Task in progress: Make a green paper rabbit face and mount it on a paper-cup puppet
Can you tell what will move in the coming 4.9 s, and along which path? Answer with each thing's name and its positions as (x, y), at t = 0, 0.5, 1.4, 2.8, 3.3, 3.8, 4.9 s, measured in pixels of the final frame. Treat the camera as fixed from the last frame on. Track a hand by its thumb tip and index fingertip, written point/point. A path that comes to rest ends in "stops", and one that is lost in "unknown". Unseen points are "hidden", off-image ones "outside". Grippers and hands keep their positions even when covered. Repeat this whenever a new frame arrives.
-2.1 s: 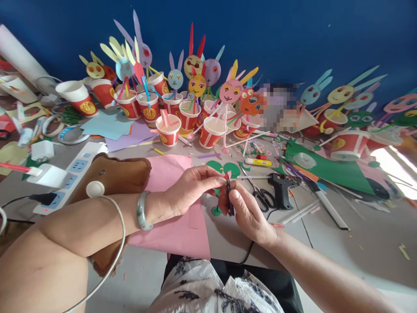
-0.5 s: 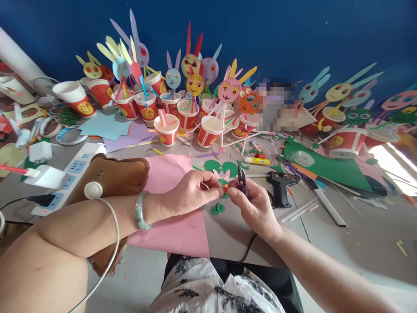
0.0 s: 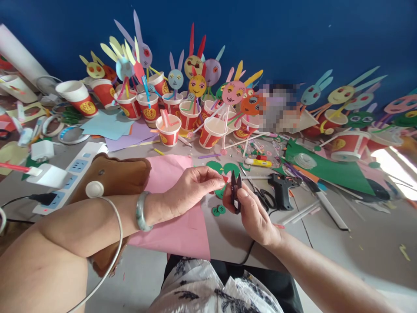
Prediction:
purple-handled thread snips: (236, 190) (227, 194) stops
left hand: (225, 181)/(221, 185) (231, 180)/(224, 188) (229, 182)/(225, 188) (224, 184)/(223, 187) (227, 186)/(224, 194) (225, 185)/(224, 191) (220, 183)/(221, 183)
right hand: (239, 187)/(231, 204) (227, 196)/(223, 206) (227, 194)/(224, 205) (228, 195)/(225, 209) (229, 194)/(224, 207) (230, 194)/(227, 210) (230, 195)/(230, 210)

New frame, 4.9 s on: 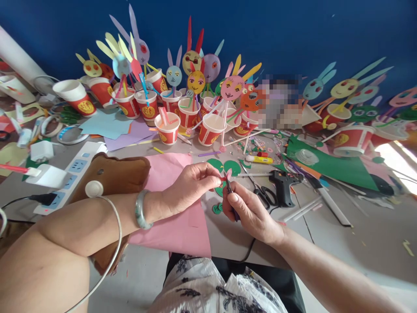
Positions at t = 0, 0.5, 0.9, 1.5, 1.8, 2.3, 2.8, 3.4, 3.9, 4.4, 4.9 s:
purple-handled thread snips: (230, 191) (230, 191) (230, 191) (229, 191) (230, 191) (229, 191) (229, 191) (246, 182) (244, 179) (242, 181) (246, 183)
tiny red paper piece: (223, 178) (222, 178) (224, 178) (223, 178) (222, 177) (224, 177) (223, 177) (221, 178) (225, 185) (225, 190) (227, 190)
left hand: (220, 181)/(221, 181) (221, 179)/(220, 181) (224, 182)/(223, 182) (223, 180)/(221, 181) (221, 179)/(221, 181) (224, 181)/(222, 180) (223, 180)/(222, 181) (223, 178)/(220, 184) (222, 185)/(219, 190) (221, 192)/(219, 198) (224, 193)/(224, 195)
right hand: (230, 193)/(230, 208) (229, 193)/(231, 207) (229, 193)/(230, 208) (228, 194)/(230, 208) (227, 193)/(230, 207) (228, 193)/(231, 208) (227, 192)/(229, 208) (241, 178)/(237, 194) (227, 187)/(227, 189) (225, 188)/(228, 195) (229, 186)/(230, 193)

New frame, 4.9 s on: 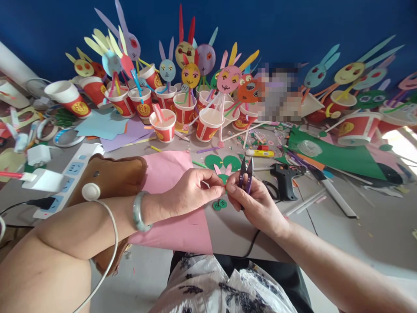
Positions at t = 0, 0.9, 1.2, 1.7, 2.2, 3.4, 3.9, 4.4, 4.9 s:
purple-handled thread snips: (245, 178) (229, 187) stops
left hand: (223, 190)/(224, 192) (223, 182)/(223, 186) (223, 184)/(225, 187) (222, 183)/(223, 187) (224, 183)/(224, 187) (220, 181)/(221, 184) (224, 184)/(222, 186) (223, 182)/(221, 183) (222, 180)/(221, 182)
right hand: (228, 182)/(229, 190) (231, 188)/(229, 205) (231, 188)/(230, 207) (230, 188)/(230, 208) (230, 188)/(231, 208) stops

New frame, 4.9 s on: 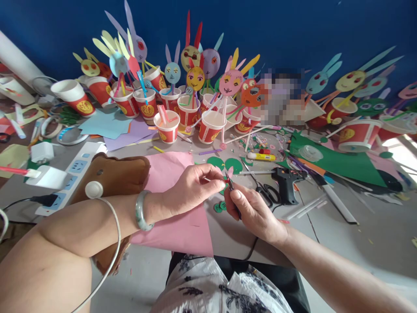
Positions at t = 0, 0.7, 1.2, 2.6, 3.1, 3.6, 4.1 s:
purple-handled thread snips: (231, 189) (231, 189) (231, 188) (248, 179) stops
tiny red paper piece: (227, 181) (227, 181) (226, 180) (228, 186) (227, 189) stops
left hand: (225, 182)/(224, 184) (225, 184)/(226, 183) (225, 181)/(225, 182) (227, 187)/(224, 190) (226, 189)/(225, 191) (223, 193)/(225, 194) (224, 193)/(226, 194)
right hand: (232, 189)/(235, 212) (231, 190)/(235, 213) (231, 190)/(235, 212) (228, 185)/(230, 191) (226, 189)/(229, 195) stops

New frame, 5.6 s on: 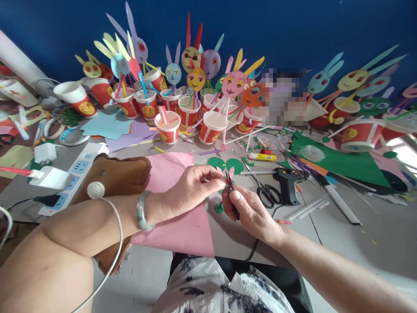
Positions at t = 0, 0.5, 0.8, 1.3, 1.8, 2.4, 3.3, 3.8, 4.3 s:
purple-handled thread snips: (232, 190) (232, 190) (232, 190) (231, 189) (231, 189) (231, 190) (246, 180) (247, 179) hidden
left hand: (226, 181)/(225, 185) (225, 183)/(226, 184) (226, 182)/(226, 185) (227, 185)/(227, 185) (226, 185)/(225, 185) (223, 183)/(223, 184) (222, 192)/(219, 195) (223, 190)/(223, 193) (219, 199)/(219, 201)
right hand: (231, 190)/(229, 211) (232, 190)/(230, 211) (233, 191)/(232, 211) (231, 191)/(231, 212) (231, 191)/(231, 212) (229, 191)/(234, 213) (229, 187)/(230, 195) (230, 185)/(231, 194) unknown

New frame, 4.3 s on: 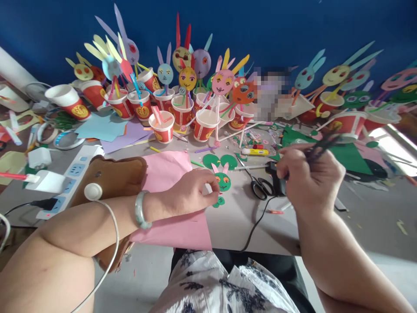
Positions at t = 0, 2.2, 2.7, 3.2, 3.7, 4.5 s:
yellow glue pen: (255, 151) (255, 151) (254, 150) (269, 142) (261, 156) (251, 175)
left hand: (215, 194)/(215, 196) (204, 200)/(206, 205) (205, 201)/(206, 206) (205, 201)/(208, 206) (207, 202)/(210, 206) (207, 204)/(210, 208)

